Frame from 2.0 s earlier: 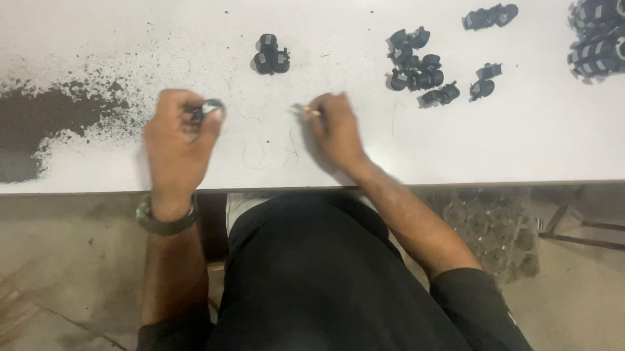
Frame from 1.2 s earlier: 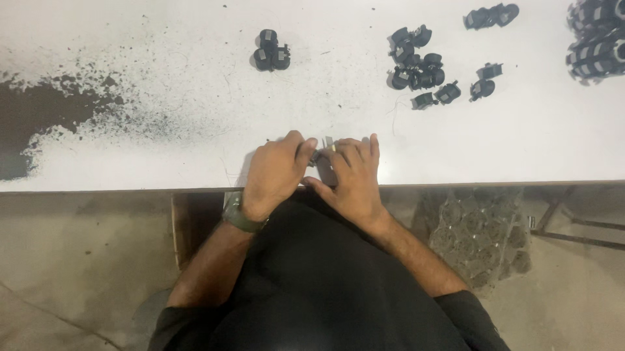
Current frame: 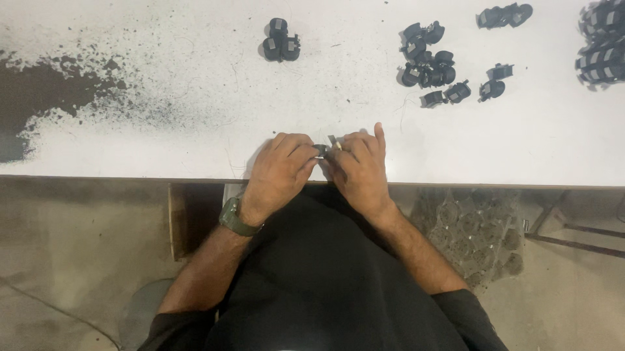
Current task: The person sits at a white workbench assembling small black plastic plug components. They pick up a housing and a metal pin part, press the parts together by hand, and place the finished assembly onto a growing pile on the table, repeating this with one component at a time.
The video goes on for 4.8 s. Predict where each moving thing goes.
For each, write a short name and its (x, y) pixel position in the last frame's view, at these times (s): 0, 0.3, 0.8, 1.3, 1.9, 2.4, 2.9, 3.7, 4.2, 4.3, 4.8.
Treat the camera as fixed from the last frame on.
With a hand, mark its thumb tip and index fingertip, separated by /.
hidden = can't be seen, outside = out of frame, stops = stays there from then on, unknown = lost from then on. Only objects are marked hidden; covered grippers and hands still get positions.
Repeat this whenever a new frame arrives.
small blade tool with taped handle: (335, 143) (366, 147) (337, 145) (342, 143) (335, 149) (339, 188) (336, 191) (334, 200) (331, 205) (331, 206) (335, 213)
small black plastic component: (320, 152) (324, 154) (320, 160) (322, 162) (315, 163) (321, 165) (321, 167) (319, 177) (318, 181) stops
left hand: (314, 163)/(316, 153) (318, 160)/(319, 153) (293, 153)/(286, 139) (329, 167)/(325, 151) (295, 185)/(290, 173) (315, 176)/(311, 167) (311, 179)/(309, 176) (310, 189)/(309, 184) (313, 190)/(311, 186) (310, 190)/(309, 186) (308, 193)/(309, 189)
right hand: (326, 165)/(330, 155) (356, 169)/(359, 158) (322, 174)/(332, 153) (327, 179)/(335, 151) (320, 178)/(331, 159) (330, 185)/(334, 177) (327, 186)/(330, 180) (326, 193)/(329, 191) (322, 198)/(326, 196) (323, 198)/(328, 197) (326, 202)/(326, 202)

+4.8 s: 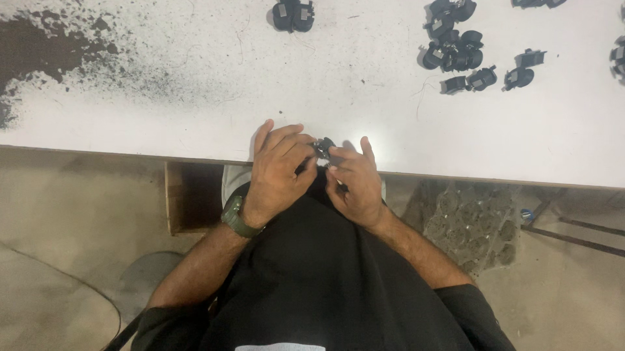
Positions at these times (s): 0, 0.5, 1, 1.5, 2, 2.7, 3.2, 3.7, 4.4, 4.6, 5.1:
small blade tool with taped handle: (341, 183) (340, 175) (341, 122) (341, 128) (339, 135) (337, 160) (336, 177) (392, 128) (336, 129) (337, 134) (338, 173)
small black plastic component: (324, 148) (323, 146) (326, 142) (324, 146) (320, 151) (322, 151) (321, 149) (428, 72) stops
small black plastic component: (303, 18) (303, 18) (303, 18) (303, 18) (303, 18) (303, 18) (303, 18) (304, 15) (316, 146) (321, 151) (317, 147)
left hand: (312, 159)/(313, 153) (309, 156)/(307, 151) (315, 136)/(313, 133) (320, 143)/(317, 140) (308, 161)/(308, 155) (309, 160)/(305, 156) (311, 160)/(307, 158) (304, 34)/outside (316, 161)/(312, 130) (307, 160)/(318, 140) (307, 157)/(304, 148)
right hand: (331, 171)/(332, 170) (331, 165)/(333, 164) (325, 156)/(330, 131) (323, 159)/(332, 137) (319, 163)/(331, 146) (334, 168)/(335, 160) (327, 170)/(328, 164) (389, 128)/(395, 116) (318, 160)/(326, 134) (318, 163)/(329, 142) (327, 167)/(329, 154)

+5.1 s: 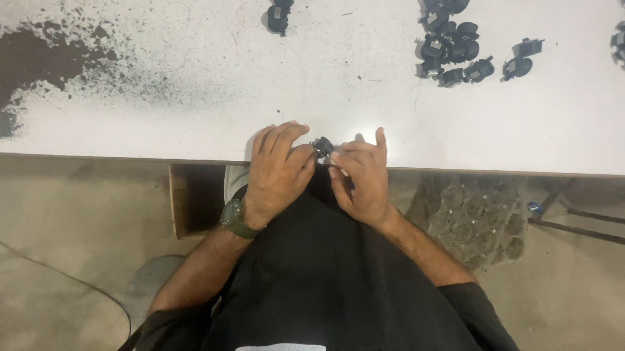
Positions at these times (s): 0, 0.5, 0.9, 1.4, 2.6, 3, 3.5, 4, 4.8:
small blade tool with taped handle: (344, 173) (337, 170) (336, 172) (341, 176) (335, 132) (341, 133) (346, 138) (344, 177) (358, 111)
small black plastic component: (322, 147) (321, 144) (322, 146) (322, 145) (321, 151) (322, 150) (325, 152) (331, 153) (416, 36)
small black plastic component: (277, 19) (277, 19) (277, 19) (277, 19) (277, 19) (277, 19) (277, 19) (277, 19) (308, 105)
left hand: (312, 158)/(309, 149) (310, 157)/(312, 151) (315, 155)/(313, 150) (313, 154)/(313, 147) (312, 149)/(312, 140) (313, 162)/(318, 153) (315, 158)/(308, 156) (320, 163)/(314, 162) (326, 110)/(317, 105)
right hand: (333, 167)/(334, 155) (329, 166)/(330, 158) (328, 166)/(328, 159) (333, 167)/(334, 164) (325, 165)/(328, 143) (325, 164)/(331, 143) (333, 164)/(338, 146) (333, 169)/(336, 163) (341, 151)/(349, 123)

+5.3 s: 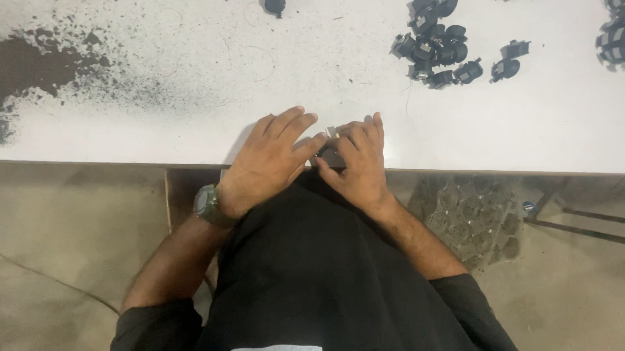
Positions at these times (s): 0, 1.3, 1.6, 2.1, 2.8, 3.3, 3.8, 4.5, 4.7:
small blade tool with taped handle: (335, 134) (330, 164) (329, 169) (327, 172) (328, 182) (324, 158) (320, 134) (325, 139) (324, 139)
small black plastic component: (323, 151) (312, 146) (311, 146) (312, 148) (307, 149) (310, 149) (305, 154) stops
left hand: (302, 161)/(321, 138) (309, 161)/(300, 150) (303, 160)/(301, 155) (307, 159)/(303, 160) (302, 158)/(301, 156) (298, 160)/(296, 138) (291, 155)/(292, 148) (294, 160)/(294, 156) (293, 165)/(293, 161)
right hand: (321, 161)/(330, 144) (325, 167)/(331, 154) (320, 164)/(323, 158) (318, 167)/(321, 161) (318, 168)/(319, 168) (324, 166)/(318, 158) (310, 166)/(309, 145) (310, 168)/(316, 149) (308, 168)/(316, 148)

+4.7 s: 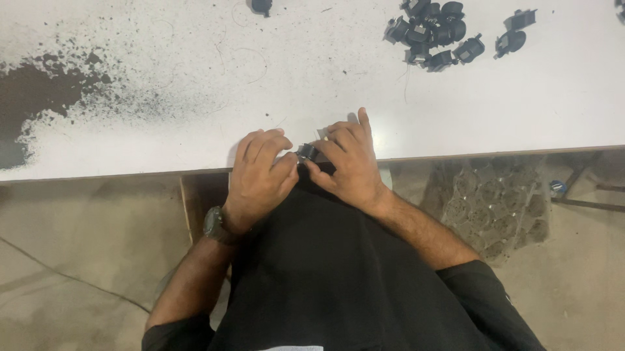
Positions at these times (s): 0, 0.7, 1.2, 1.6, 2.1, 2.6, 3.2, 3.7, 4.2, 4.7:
small blade tool with taped handle: (323, 135) (321, 136) (331, 132) (335, 175) (338, 176) (359, 104) (328, 122) (333, 158) (332, 121) (330, 153)
small black plastic component: (307, 152) (311, 154) (314, 150) (321, 153) (323, 153) (397, 41) stops
small black plastic component: (261, 6) (261, 6) (261, 6) (261, 6) (261, 6) outside (316, 139) stops
left hand: (294, 164)/(293, 159) (298, 161)/(297, 153) (301, 160)/(294, 158) (311, 164)/(302, 162) (314, 163)/(304, 162) outside (309, 136)/(309, 118) (311, 144)/(316, 123) (314, 147)/(301, 149) (309, 152)/(301, 142)
right hand: (310, 165)/(316, 145) (313, 168)/(316, 147) (321, 164)/(322, 142) (327, 168)/(327, 161) (327, 166)/(325, 163) (367, 117)/(359, 108) (323, 151)/(324, 129) (328, 173)/(330, 160) (320, 150)/(326, 129) (328, 156)/(332, 146)

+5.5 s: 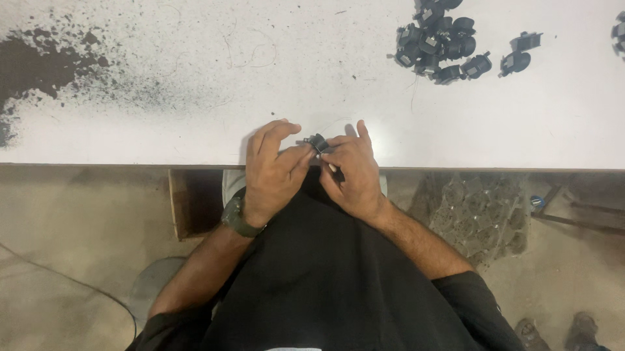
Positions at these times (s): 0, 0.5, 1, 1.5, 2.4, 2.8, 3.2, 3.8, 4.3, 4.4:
small blade tool with taped handle: (333, 169) (333, 175) (333, 172) (337, 126) (333, 136) (340, 145) (334, 174) (385, 106) outside outside
pile of black plastic components: (442, 35) (442, 35) (442, 35) (442, 35) (442, 35) (442, 35) (442, 35) (440, 31) outside outside
left hand: (309, 153)/(307, 148) (305, 155)/(305, 152) (304, 158)/(306, 152) (321, 136)/(313, 130) (303, 149)/(301, 145) (306, 155)/(299, 155) (307, 156)/(302, 156) (277, 117)/(276, 108) (116, 128)/(107, 122) (95, 109)/(75, 100)
right hand: (326, 163)/(327, 159) (324, 164)/(325, 163) (325, 160)/(324, 162) (322, 161)/(331, 136) (321, 165)/(329, 148) (331, 165)/(331, 152) (327, 168)/(326, 159) (393, 106)/(397, 101) outside outside

